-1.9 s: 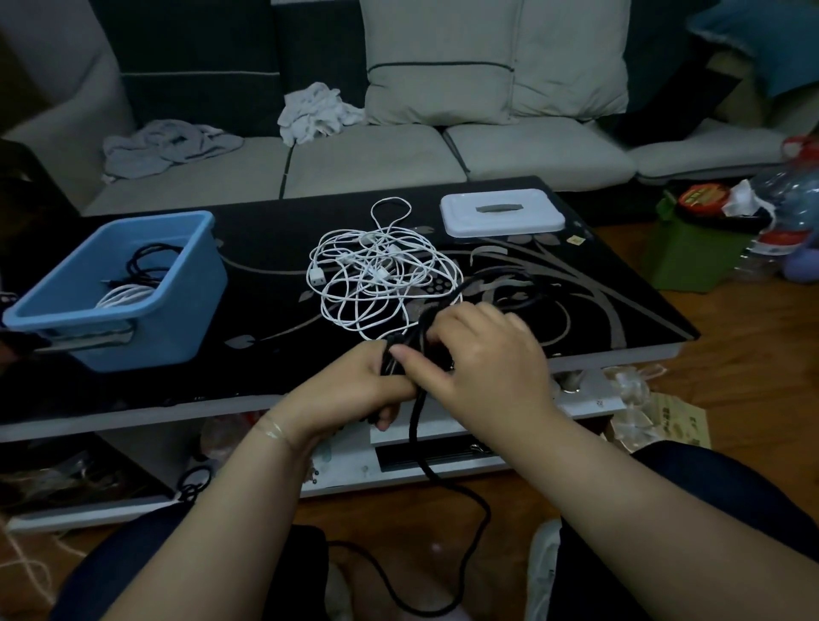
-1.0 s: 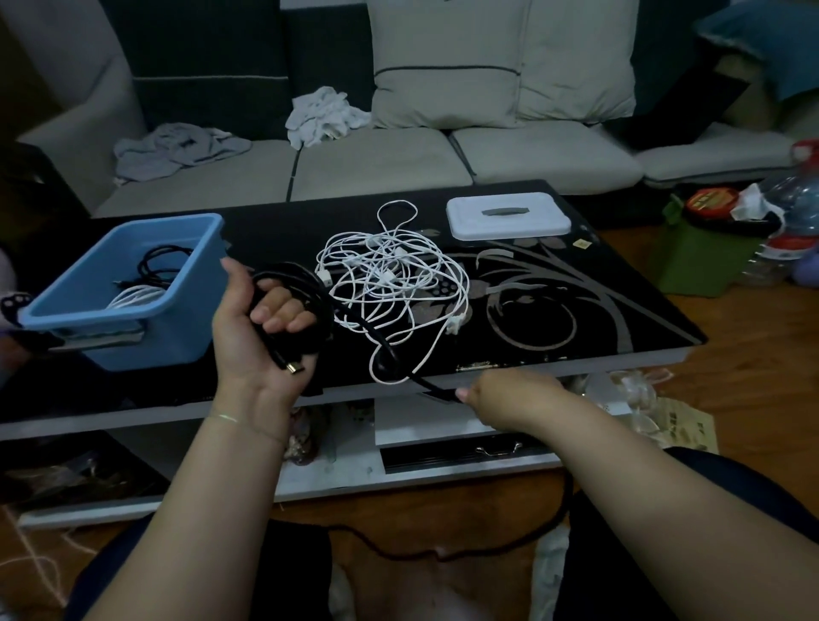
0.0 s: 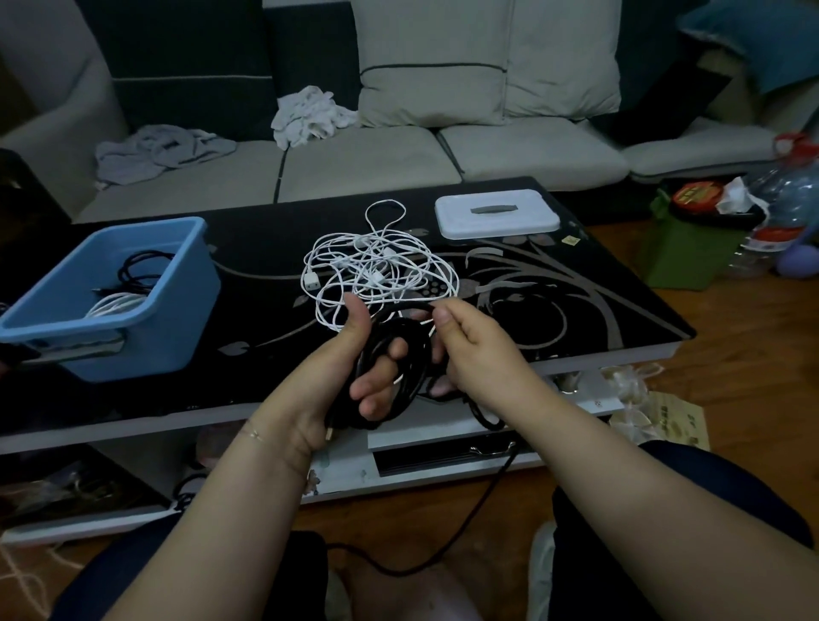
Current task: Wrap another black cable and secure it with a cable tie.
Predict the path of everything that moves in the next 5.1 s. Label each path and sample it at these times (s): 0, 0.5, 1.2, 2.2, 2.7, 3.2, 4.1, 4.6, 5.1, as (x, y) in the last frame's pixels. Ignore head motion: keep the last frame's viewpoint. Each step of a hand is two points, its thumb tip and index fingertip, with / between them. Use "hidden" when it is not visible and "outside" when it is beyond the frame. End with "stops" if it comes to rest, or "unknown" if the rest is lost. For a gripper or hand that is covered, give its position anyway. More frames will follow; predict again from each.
thick black cable: (388, 368) (390, 354) (394, 367) (363, 328) (389, 320) (384, 331) (257, 313) (246, 321) (320, 308)
left hand: (355, 288)/(402, 359) (367, 320)/(396, 343) (400, 320)/(440, 324) (391, 307)/(399, 279) (439, 329)/(433, 281) (413, 317)/(403, 333) (260, 277)/(252, 256) (239, 278)/(244, 267) (355, 318)/(333, 265)
right hand: (429, 307)/(412, 320) (422, 309)/(420, 347) (423, 326)/(403, 349) (404, 356)/(401, 388) (407, 406)/(397, 417) (391, 391)/(399, 392) (429, 349)/(425, 370) (386, 398)/(377, 379) (385, 398)/(378, 397)

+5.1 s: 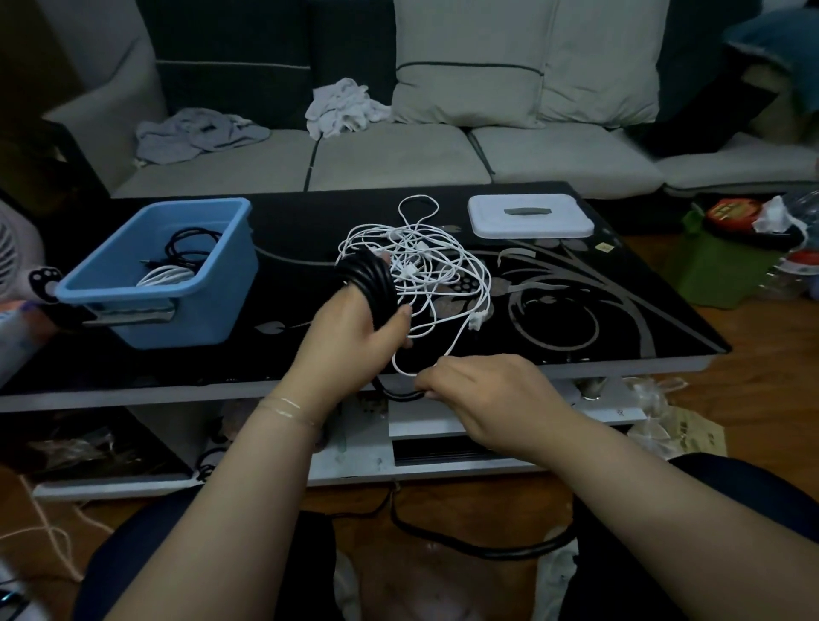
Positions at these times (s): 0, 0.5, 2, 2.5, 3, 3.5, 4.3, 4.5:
thick black cable: (371, 292) (409, 376) (417, 379) (406, 353) (429, 382) (432, 347) (341, 271) (393, 286)
left hand: (405, 303)/(384, 252) (453, 344)/(444, 412) (447, 368)/(420, 385) (459, 413)/(434, 373) (457, 368)/(430, 409) (438, 279)/(484, 290) (392, 249)/(375, 227) (455, 310)/(411, 268)
right hand: (429, 383)/(419, 383) (455, 358)/(455, 347) (453, 345)/(459, 351) (459, 354)/(466, 357) (462, 327)/(481, 364) (464, 305)/(439, 315) (421, 372)/(404, 360) (433, 377)/(427, 377)

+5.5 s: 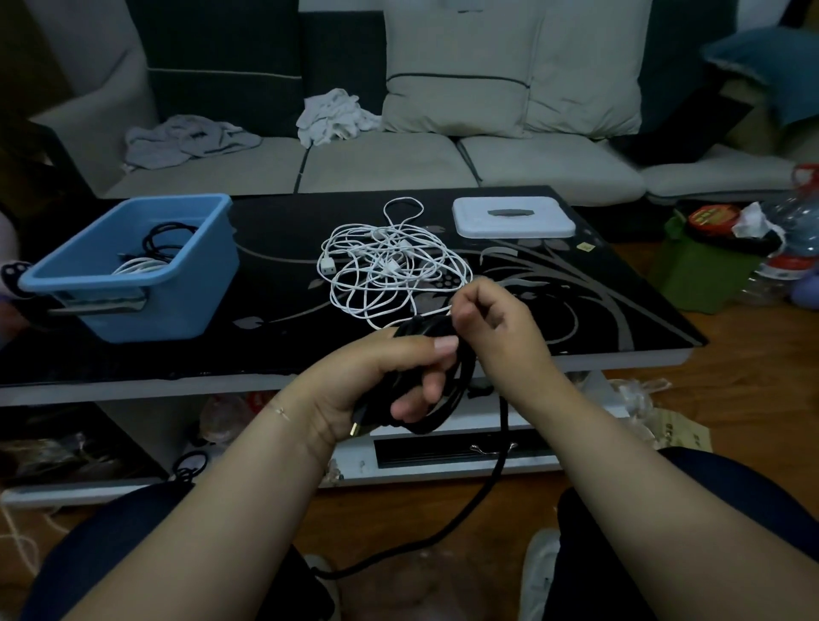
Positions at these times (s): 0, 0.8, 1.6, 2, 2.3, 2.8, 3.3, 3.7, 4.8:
thick black cable: (420, 378) (424, 354) (373, 313) (311, 296) (326, 287) (388, 320) (407, 381) (414, 376) (321, 274)
left hand: (464, 360)/(448, 384) (409, 274)/(422, 334) (345, 237)/(392, 236) (267, 222)/(304, 229) (317, 224)/(356, 245) (443, 314)/(392, 350) (457, 430)/(424, 429) (448, 396)/(455, 405) (349, 232)/(378, 244)
right hand: (446, 301)/(452, 316) (445, 269)/(427, 300) (415, 329)/(401, 349) (371, 395)/(360, 356) (385, 388)/(377, 365) (386, 387)/(414, 371) (423, 395)/(427, 362) (432, 317)/(467, 333) (381, 399)/(369, 399)

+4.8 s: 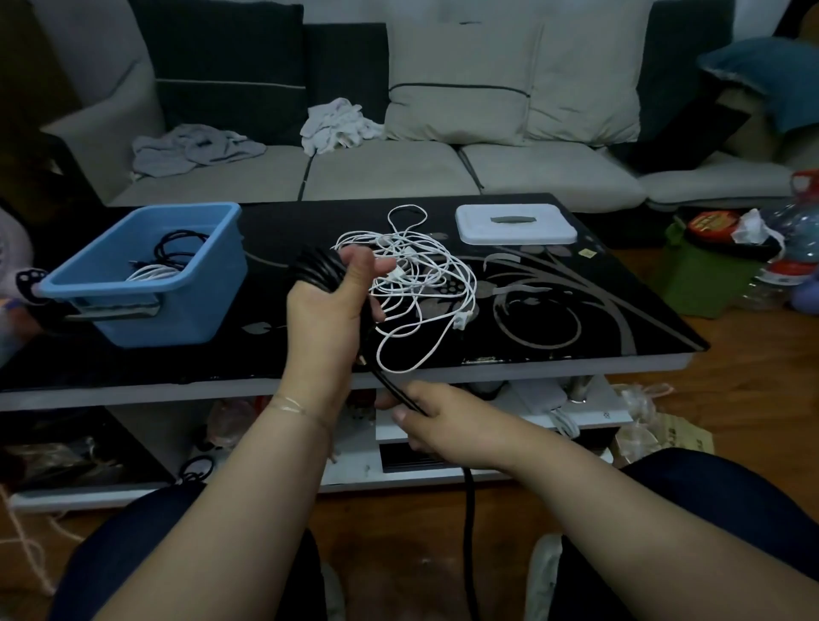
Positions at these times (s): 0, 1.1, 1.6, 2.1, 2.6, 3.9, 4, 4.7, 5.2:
thick black cable: (333, 282) (417, 376) (393, 317) (367, 312) (410, 391) (468, 306) (459, 301) (440, 291) (440, 285)
gray cable tie strap: (509, 259) (509, 259) (509, 259) (509, 259) (509, 259) hidden hidden (512, 255) (508, 215)
left hand: (362, 241)/(388, 252) (458, 427)/(432, 421) (309, 230)/(432, 279) (344, 239)/(407, 288) (446, 314)/(430, 398) (468, 241)/(477, 281) (472, 262)/(462, 261) (446, 261)/(433, 268) (439, 257)/(428, 270)
right hand: (391, 403)/(378, 402) (430, 373)/(457, 358) (426, 333)/(414, 343) (381, 420)/(372, 394) (400, 421)/(445, 388) (460, 215)/(476, 264) (453, 213)/(475, 261) (527, 269)/(508, 258) (517, 209)/(515, 212)

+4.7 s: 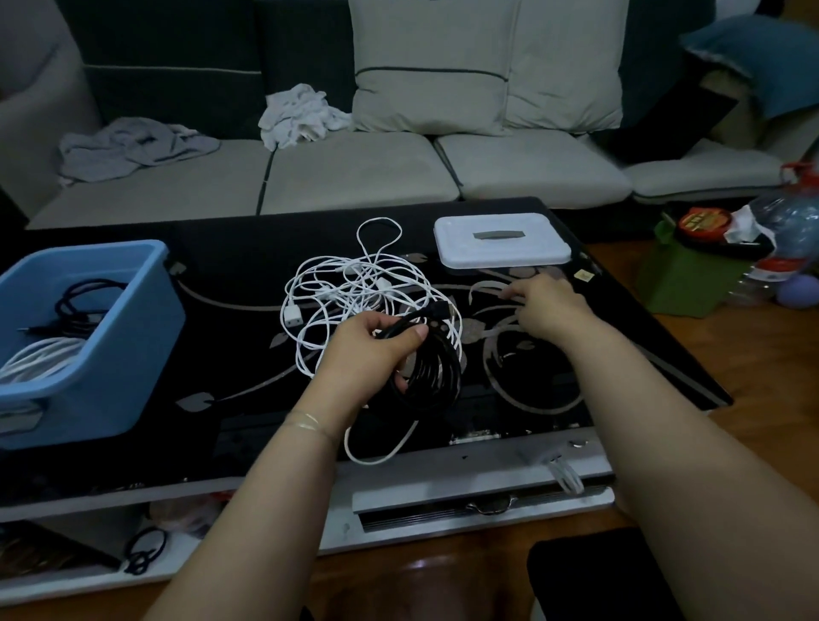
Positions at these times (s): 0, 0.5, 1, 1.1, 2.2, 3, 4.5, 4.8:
thick black cable: (420, 361) (419, 352) (394, 314) (392, 314) (383, 325) (396, 384) (399, 395) (396, 395)
gray cable tie strap: (503, 291) (498, 250) (402, 335) (399, 334) (388, 336) (395, 338) (373, 336) (381, 335)
left hand: (425, 325)/(410, 330) (416, 317)/(403, 332) (394, 300)/(392, 311) (391, 301)/(390, 307) (387, 307)/(391, 317) (401, 341)/(406, 357) (382, 354)/(385, 364) (384, 349)/(391, 345)
right hand: (522, 311)/(498, 295) (510, 247)/(507, 248) (401, 329)/(412, 351) (397, 325)/(403, 349) (391, 330)/(391, 331) (388, 322)/(388, 324) (374, 352)/(389, 354) (378, 354)/(395, 353)

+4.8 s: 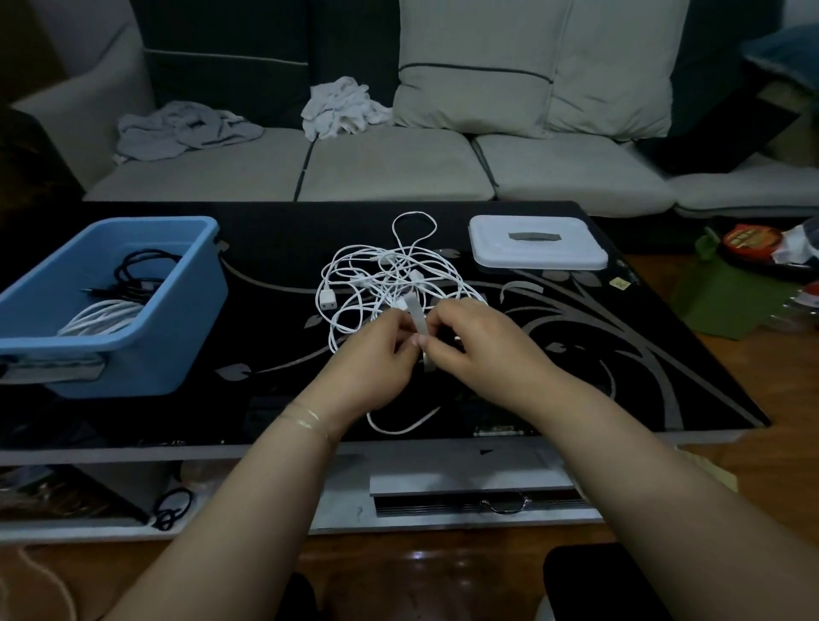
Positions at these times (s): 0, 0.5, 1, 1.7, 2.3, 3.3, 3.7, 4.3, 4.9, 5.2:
thick black cable: (429, 382) (435, 381) (434, 392) (440, 401) (443, 406) (438, 399) (435, 393) (434, 393) (420, 380) (403, 342)
gray cable tie strap: (418, 323) (430, 355) (434, 375) (439, 387) (439, 396) (442, 398) (439, 394) (443, 396) (436, 392) hidden
left hand: (419, 337)/(426, 333) (420, 350)/(425, 335) (429, 377)/(422, 353) (438, 390)/(425, 359) (437, 399)/(423, 382) (433, 382)/(425, 375) (432, 376)/(420, 364) (439, 388)/(420, 366) (432, 376)/(417, 353) (406, 339)/(396, 288)
right hand: (415, 340)/(431, 341) (421, 343)/(431, 349) (422, 358)/(431, 358) (427, 372)/(428, 363) (428, 378)/(427, 362) (430, 422)/(428, 366) (424, 398)/(425, 356) (432, 406)/(438, 389) (420, 395)/(431, 375) (401, 366)/(425, 361)

